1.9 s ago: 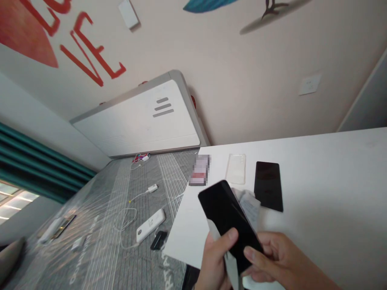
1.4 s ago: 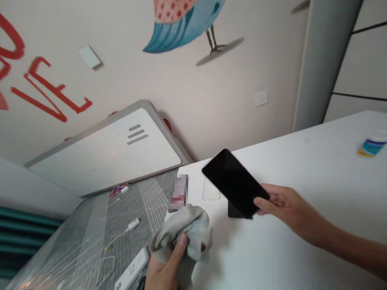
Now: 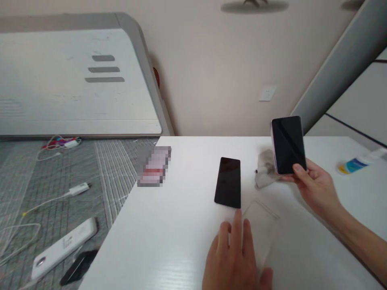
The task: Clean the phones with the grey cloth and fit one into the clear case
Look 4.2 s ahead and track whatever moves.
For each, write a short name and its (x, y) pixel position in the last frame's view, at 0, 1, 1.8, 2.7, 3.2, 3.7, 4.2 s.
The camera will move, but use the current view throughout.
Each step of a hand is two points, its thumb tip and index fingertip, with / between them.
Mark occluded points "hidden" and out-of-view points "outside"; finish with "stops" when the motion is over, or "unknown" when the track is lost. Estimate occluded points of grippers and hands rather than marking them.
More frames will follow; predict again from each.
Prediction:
phone with lilac edges: (288, 145) (269, 175) (237, 230) (245, 240) (246, 241) (247, 245) (249, 243)
clear phone case: (260, 234) (263, 240) (263, 240) (247, 240) (247, 242) (248, 246) (252, 245)
left hand: (271, 282)/(251, 221) (238, 216)/(229, 183) (230, 251)/(232, 203) unknown
right hand: (292, 164)/(285, 160) (273, 198)/(255, 180) (293, 214)/(269, 197) (271, 257)/(242, 212) (268, 244)/(241, 210) (266, 242)/(247, 212) (272, 246)/(245, 214)

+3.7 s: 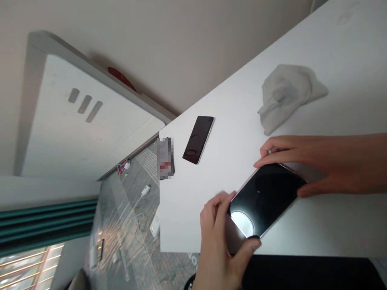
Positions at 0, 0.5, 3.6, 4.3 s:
grey cloth: (289, 95) (289, 95) (289, 95) (260, 194)
phone with lilac edges: (265, 201) (267, 198) (242, 211) (263, 173)
left hand: (258, 237)/(235, 197) (249, 231)/(232, 197) (257, 224)/(229, 202) (269, 228)/(232, 203)
right hand: (290, 194)/(258, 169) (297, 197)/(256, 172) outside (267, 253)/(231, 200)

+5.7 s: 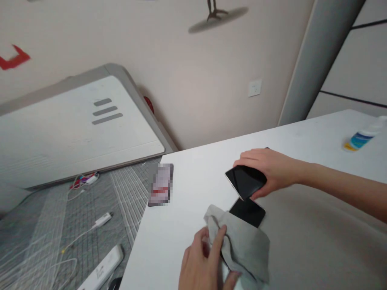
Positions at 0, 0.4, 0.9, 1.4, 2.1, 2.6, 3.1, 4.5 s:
grey cloth: hidden (214, 197) (217, 198) (218, 197) (221, 198) (236, 160) hidden (254, 272)
large black phone: (248, 177) (274, 221) (276, 230) (276, 221) (286, 212) (286, 212) (286, 212) (278, 252)
right hand: (247, 201)/(234, 171) (292, 264)/(261, 216) (295, 268)/(259, 220) (276, 227)/(251, 194) (217, 186)/(223, 184) (248, 160)/(255, 160) (344, 244)/(315, 212) (282, 262)/(241, 214)

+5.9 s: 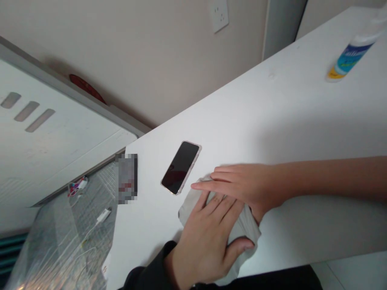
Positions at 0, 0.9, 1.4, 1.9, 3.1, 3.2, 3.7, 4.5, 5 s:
grey cloth: (221, 228) hidden hidden hidden (221, 221) (226, 228) (212, 245) (221, 234) (218, 245)
large black phone: hidden (242, 208) (238, 204) (235, 200) (204, 227) (202, 230) (248, 195) (247, 195) (239, 203)
right hand: (241, 226)/(194, 188) (245, 233)/(220, 208) (239, 143)/(202, 144) (248, 229)/(214, 203) (239, 210)/(209, 199) (241, 208)/(214, 205) (246, 227)/(206, 198) (246, 214)/(200, 188) (246, 232)/(201, 190)

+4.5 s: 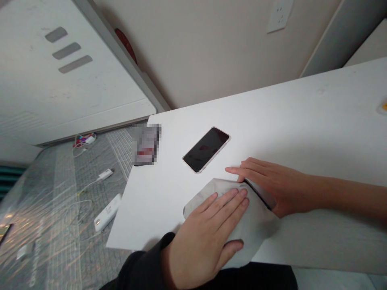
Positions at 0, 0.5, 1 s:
grey cloth: (235, 219) (227, 229) (236, 218)
large black phone: (257, 195) (248, 200) hidden
left hand: (244, 244)/(249, 204) (238, 260)/(247, 222) (250, 234)/(262, 199)
right hand: (258, 210)/(226, 172) (255, 226)/(223, 175) (260, 221)/(224, 180)

